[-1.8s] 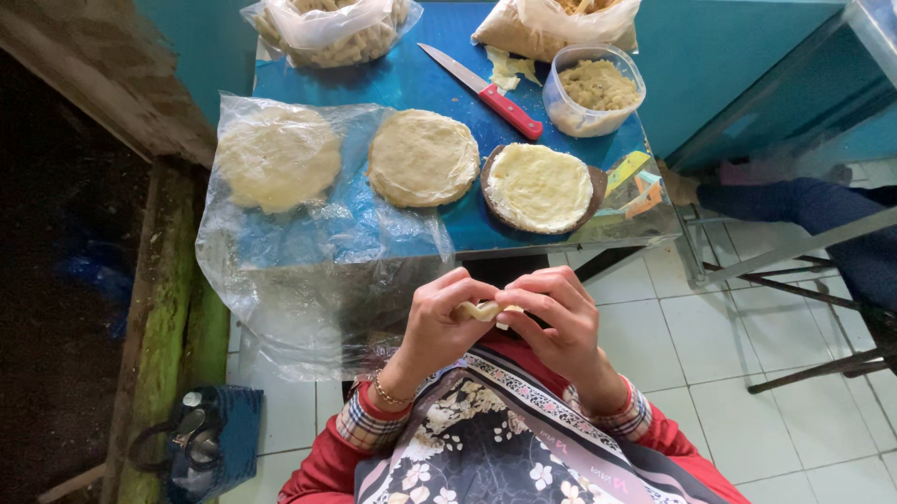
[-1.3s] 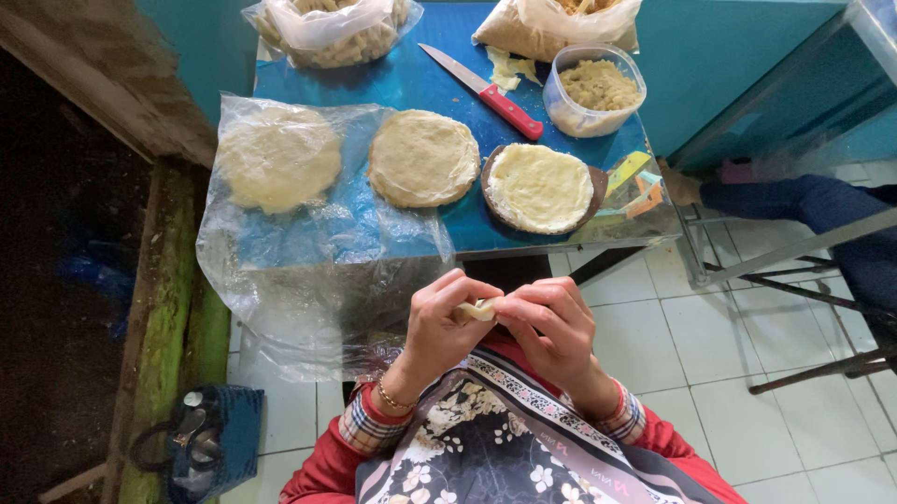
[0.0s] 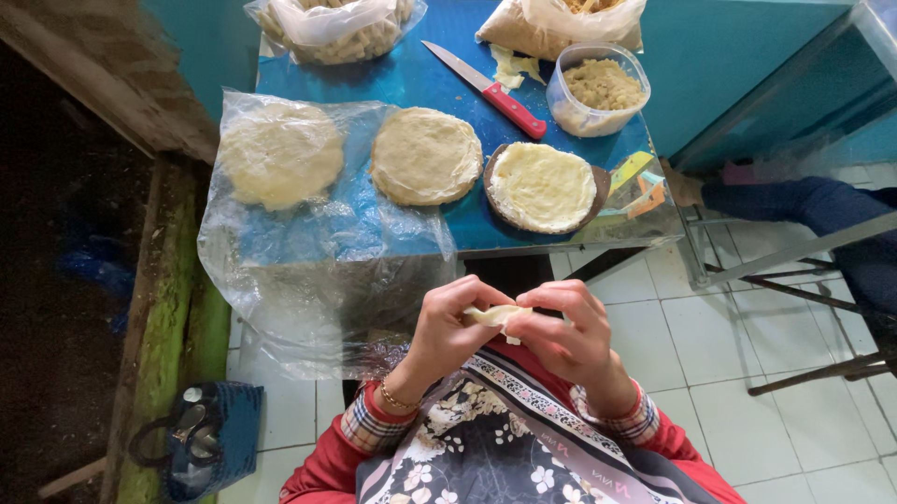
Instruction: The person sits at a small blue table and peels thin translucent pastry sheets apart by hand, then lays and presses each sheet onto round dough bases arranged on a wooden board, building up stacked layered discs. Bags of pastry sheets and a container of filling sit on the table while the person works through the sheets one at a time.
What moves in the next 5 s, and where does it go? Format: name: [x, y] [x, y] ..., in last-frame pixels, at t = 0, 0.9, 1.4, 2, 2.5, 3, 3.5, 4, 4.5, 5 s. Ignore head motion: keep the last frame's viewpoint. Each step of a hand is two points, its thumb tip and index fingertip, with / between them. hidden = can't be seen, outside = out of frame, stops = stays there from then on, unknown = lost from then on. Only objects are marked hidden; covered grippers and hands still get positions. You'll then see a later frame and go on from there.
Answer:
thin round pastry sheet: [498, 318] [505, 318] [547, 187] [543, 190] [538, 192] [537, 191] [546, 192] [551, 188] [550, 188] [547, 180]
left hand: [507, 317]/[506, 305] [500, 282]/[510, 276] [531, 139]/[535, 132] [529, 153]/[530, 147] [533, 142]/[531, 144] [526, 137]/[529, 132] [536, 182]/[537, 160] [541, 191]/[539, 154] [544, 191]/[541, 151] [541, 206]/[526, 156]
right hand: [510, 325]/[514, 317] [522, 294]/[522, 282] [559, 146]/[565, 139] [554, 155]/[556, 146] [552, 154]/[558, 148] [549, 156]/[567, 139] [558, 153]/[563, 144] [591, 205]/[595, 198] [577, 219]/[580, 196] [578, 232]/[588, 204]

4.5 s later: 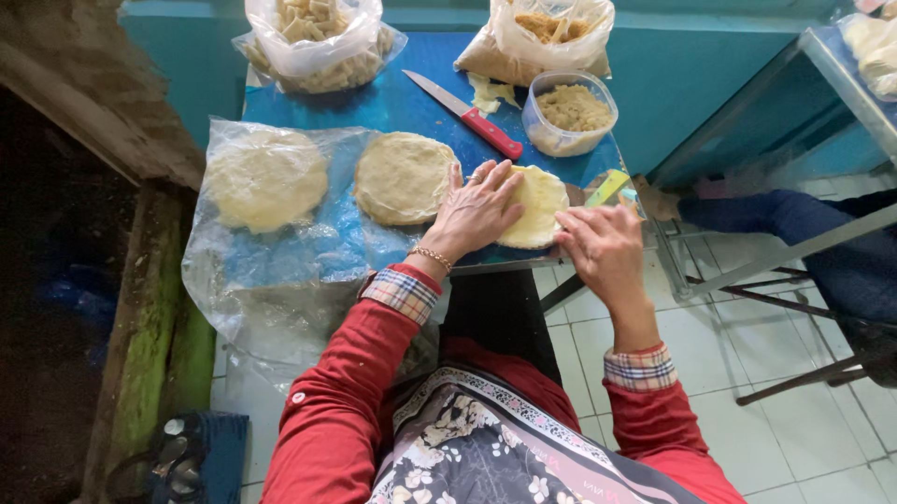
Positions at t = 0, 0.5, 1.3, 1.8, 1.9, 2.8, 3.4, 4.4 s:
thin round pastry sheet: [528, 207] [509, 199] stops
left hand: [524, 210]/[519, 173] [521, 225]/[505, 178] [365, 191]/[366, 183] [388, 209]/[377, 205] [382, 206]/[376, 206] [391, 204]/[369, 196] [386, 174]/[378, 163] [389, 194]/[379, 163]
right hand: [555, 236]/[557, 214] [557, 249]/[566, 221] [411, 206]/[411, 194] [398, 204]/[404, 199] [400, 207]/[407, 202] [406, 170]/[411, 165] [389, 185]/[398, 170] [385, 164]/[399, 147]

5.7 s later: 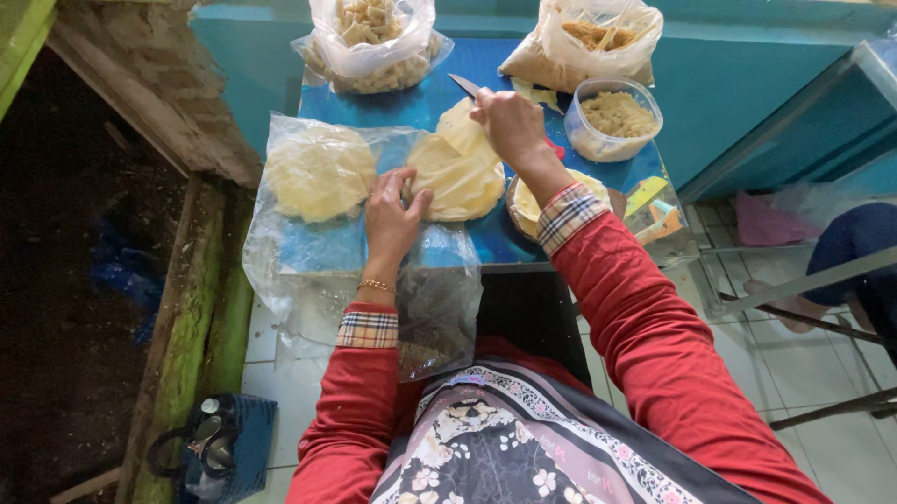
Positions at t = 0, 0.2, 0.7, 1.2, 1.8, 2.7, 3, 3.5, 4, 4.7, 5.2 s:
thin round pastry sheet: [465, 151] [479, 139] [582, 109] [596, 203] [561, 208] [570, 206] [567, 206] [553, 201] stops
thin round pastry sheet: hidden hidden [447, 177] [447, 177] [447, 177] [447, 177] [447, 177] [447, 177] [451, 172] [445, 148] [461, 89]
left hand: [427, 193]/[413, 173] [427, 193]/[412, 174] [409, 177]/[393, 159] [554, 177]/[558, 173] [533, 173]/[526, 172] [548, 223]/[549, 192] [554, 226]/[549, 195] [507, 202]/[508, 190] [455, 215]/[445, 205] [441, 155]/[429, 129] [429, 111]/[424, 113]
right hand: [470, 109]/[483, 105] [493, 99]/[506, 96] [569, 64]/[574, 77] [591, 159]/[579, 163] [565, 179]/[569, 181] [577, 183]/[591, 170] [574, 217]/[577, 198] [551, 180]/[553, 164] [469, 207]/[475, 202] [453, 129]/[460, 127] [477, 56]/[480, 56]

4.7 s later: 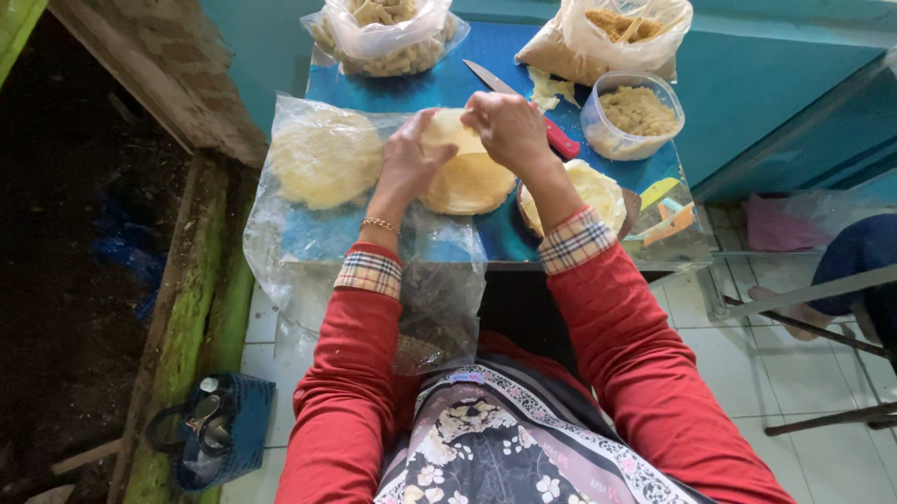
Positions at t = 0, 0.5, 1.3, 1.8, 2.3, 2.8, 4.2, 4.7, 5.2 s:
thin round pastry sheet: [455, 137] [476, 77] [563, 204] [567, 204] [569, 203] stops
left hand: [450, 144]/[439, 117] [441, 98]/[435, 100] [520, 180]/[515, 182] [519, 194]/[518, 181] [541, 200]/[537, 199] [411, 176]/[414, 164] [445, 186]/[420, 155] [444, 190]/[421, 184] [444, 186]/[436, 170]
right hand: [464, 117]/[472, 116] [493, 42]/[497, 42] [580, 183]/[586, 181] [584, 191]/[594, 186] [582, 167]/[570, 161] [456, 205]/[462, 197] [460, 184]/[467, 181] [442, 182]/[452, 171] [478, 138]/[486, 136]

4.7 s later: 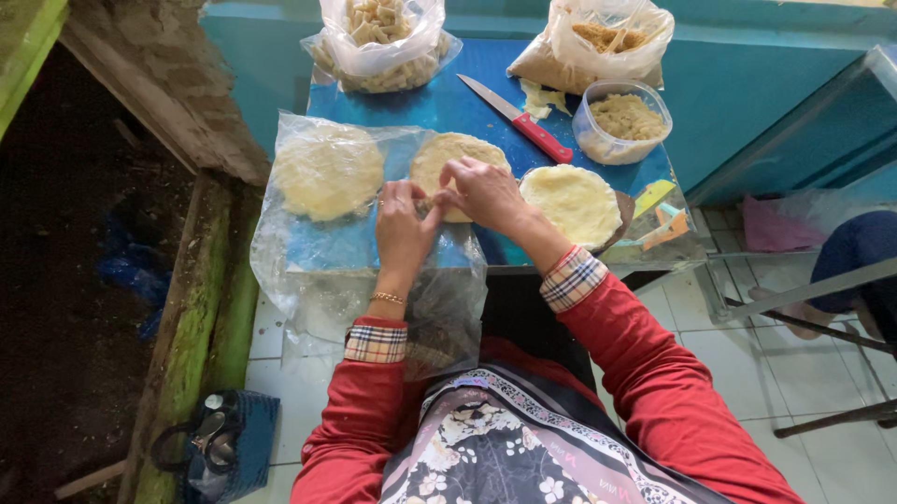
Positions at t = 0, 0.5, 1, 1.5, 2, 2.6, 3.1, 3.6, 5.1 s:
thin round pastry sheet: [455, 167] [460, 165] [465, 162] [467, 160] [496, 145] [537, 141] [600, 133] [588, 199] [572, 209]
left hand: [443, 201]/[420, 196] [443, 198]/[434, 182] [456, 152]/[458, 148] [449, 168]/[435, 133] [446, 166]/[433, 137] [447, 166]/[434, 144] [445, 155]/[428, 135] [547, 188]/[544, 185] [532, 213]/[529, 189]
right hand: [441, 194]/[450, 182] [475, 150]/[483, 147] [450, 178]/[469, 142] [466, 142]/[478, 137] [509, 110]/[522, 104] [557, 114]/[570, 118] [598, 94]/[604, 99] [600, 157]/[595, 165] [581, 184]/[587, 180]

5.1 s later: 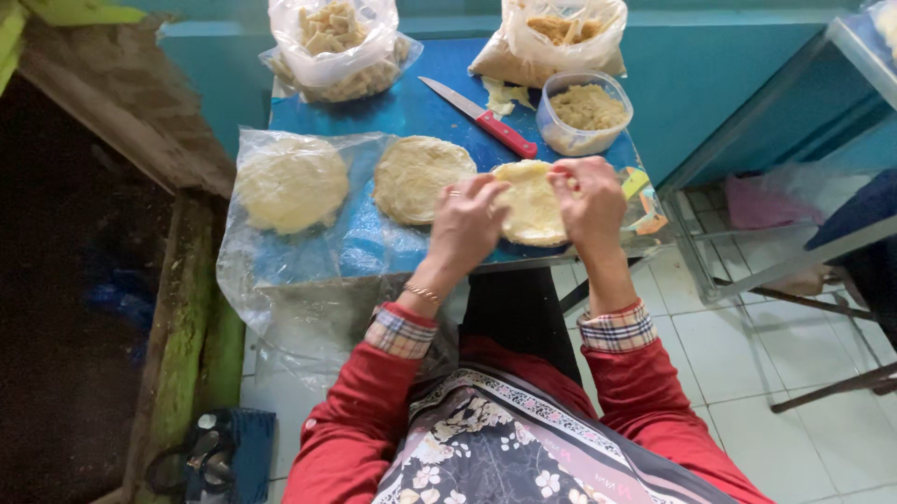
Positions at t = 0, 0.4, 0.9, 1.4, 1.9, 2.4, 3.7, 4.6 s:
thin round pastry sheet: [422, 178] [422, 178] [422, 178] [415, 169] [409, 154] [417, 128] [527, 246] [506, 260]
left hand: [505, 208]/[501, 184] [380, 181]/[379, 177] [394, 192]/[388, 187] [395, 190]/[388, 182] [420, 168]/[394, 122] [423, 93]/[418, 78] [489, 253]/[494, 256] [496, 258]/[485, 227]
right hand: [552, 176]/[557, 171] [408, 210]/[416, 195] [414, 196]/[424, 190] [424, 163]/[429, 161] [408, 124]/[410, 122] [480, 142]/[483, 129] [600, 225]/[587, 228] [496, 309]/[541, 273]

